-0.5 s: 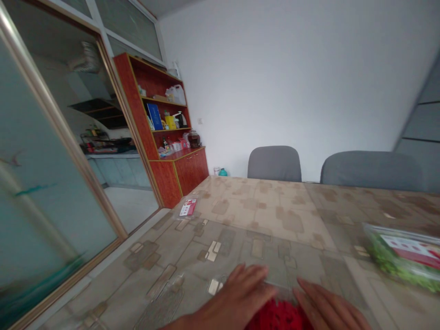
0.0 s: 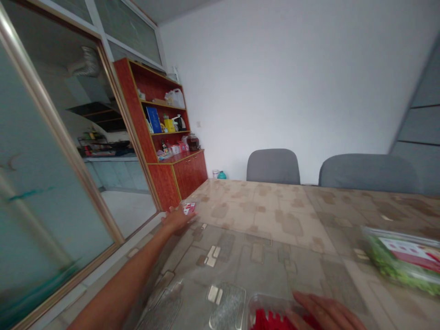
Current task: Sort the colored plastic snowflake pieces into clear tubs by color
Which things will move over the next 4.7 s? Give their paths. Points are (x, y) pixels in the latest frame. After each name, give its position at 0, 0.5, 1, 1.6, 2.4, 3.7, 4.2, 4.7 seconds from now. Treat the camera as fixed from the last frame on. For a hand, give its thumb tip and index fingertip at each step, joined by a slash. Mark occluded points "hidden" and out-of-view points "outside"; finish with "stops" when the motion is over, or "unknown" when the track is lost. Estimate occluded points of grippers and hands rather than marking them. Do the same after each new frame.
clear tub of red snowflake pieces: (287, 327) outside outside outside outside outside outside outside
clear labeled lid of the red-piece tub: (202, 213) (217, 214) outside outside outside outside outside outside

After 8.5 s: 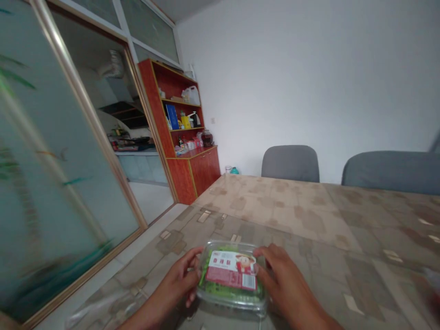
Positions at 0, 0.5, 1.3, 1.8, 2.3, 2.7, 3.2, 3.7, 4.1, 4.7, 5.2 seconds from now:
clear tub of light green snowflake pieces: (232, 279) (272, 307) (260, 300) (262, 304) (270, 308) (268, 310) (275, 308) (268, 312) (272, 307) (278, 303) (277, 303)
clear labeled lid of the light-green-piece tub: (232, 270) (273, 299) (263, 293) (265, 299) (272, 306) (269, 307) (277, 305) (281, 294) (297, 284) (237, 231) (193, 258)
left hand: (206, 268)/(208, 252) (243, 283)/(241, 264) (225, 276)/(230, 257) (237, 275)/(236, 261) (247, 281)/(241, 271) (247, 284)/(243, 275) (256, 266)/(252, 281) (263, 276)/(257, 293) (257, 270)/(251, 278) (214, 216)/(210, 208) (166, 265)/(167, 266)
right hand: (258, 266)/(252, 264) (248, 255)/(243, 259) (236, 252)/(235, 256) (249, 260)/(244, 262) (255, 267)/(251, 270) (255, 268)/(255, 272) (257, 270)/(257, 272) (253, 249)/(257, 261) (266, 232)/(266, 240) (285, 242)/(288, 253) (295, 295)/(313, 313)

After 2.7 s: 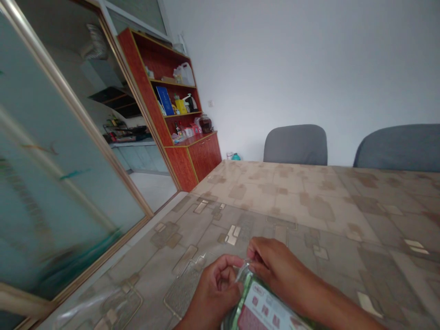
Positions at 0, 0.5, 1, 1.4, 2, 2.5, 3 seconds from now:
clear tub of light green snowflake pieces: (268, 316) (277, 317) (268, 324) (273, 315) (281, 311) (279, 311) (255, 264)
clear labeled lid of the light-green-piece tub: (269, 312) (279, 312) (285, 311) (305, 295) (232, 227) (186, 254) (175, 278)
left hand: (245, 286)/(242, 271) (255, 266)/(251, 280) (263, 279)/(256, 296) (256, 270)/(250, 275) (204, 210)/(202, 200) (156, 263)/(157, 264) (143, 297)/(157, 290)
right hand: (254, 266)/(254, 270) (257, 269)/(257, 272) (251, 249)/(255, 264) (266, 227)/(267, 236) (290, 239)/(293, 250) (302, 299)/(323, 319) (269, 239)/(283, 255)

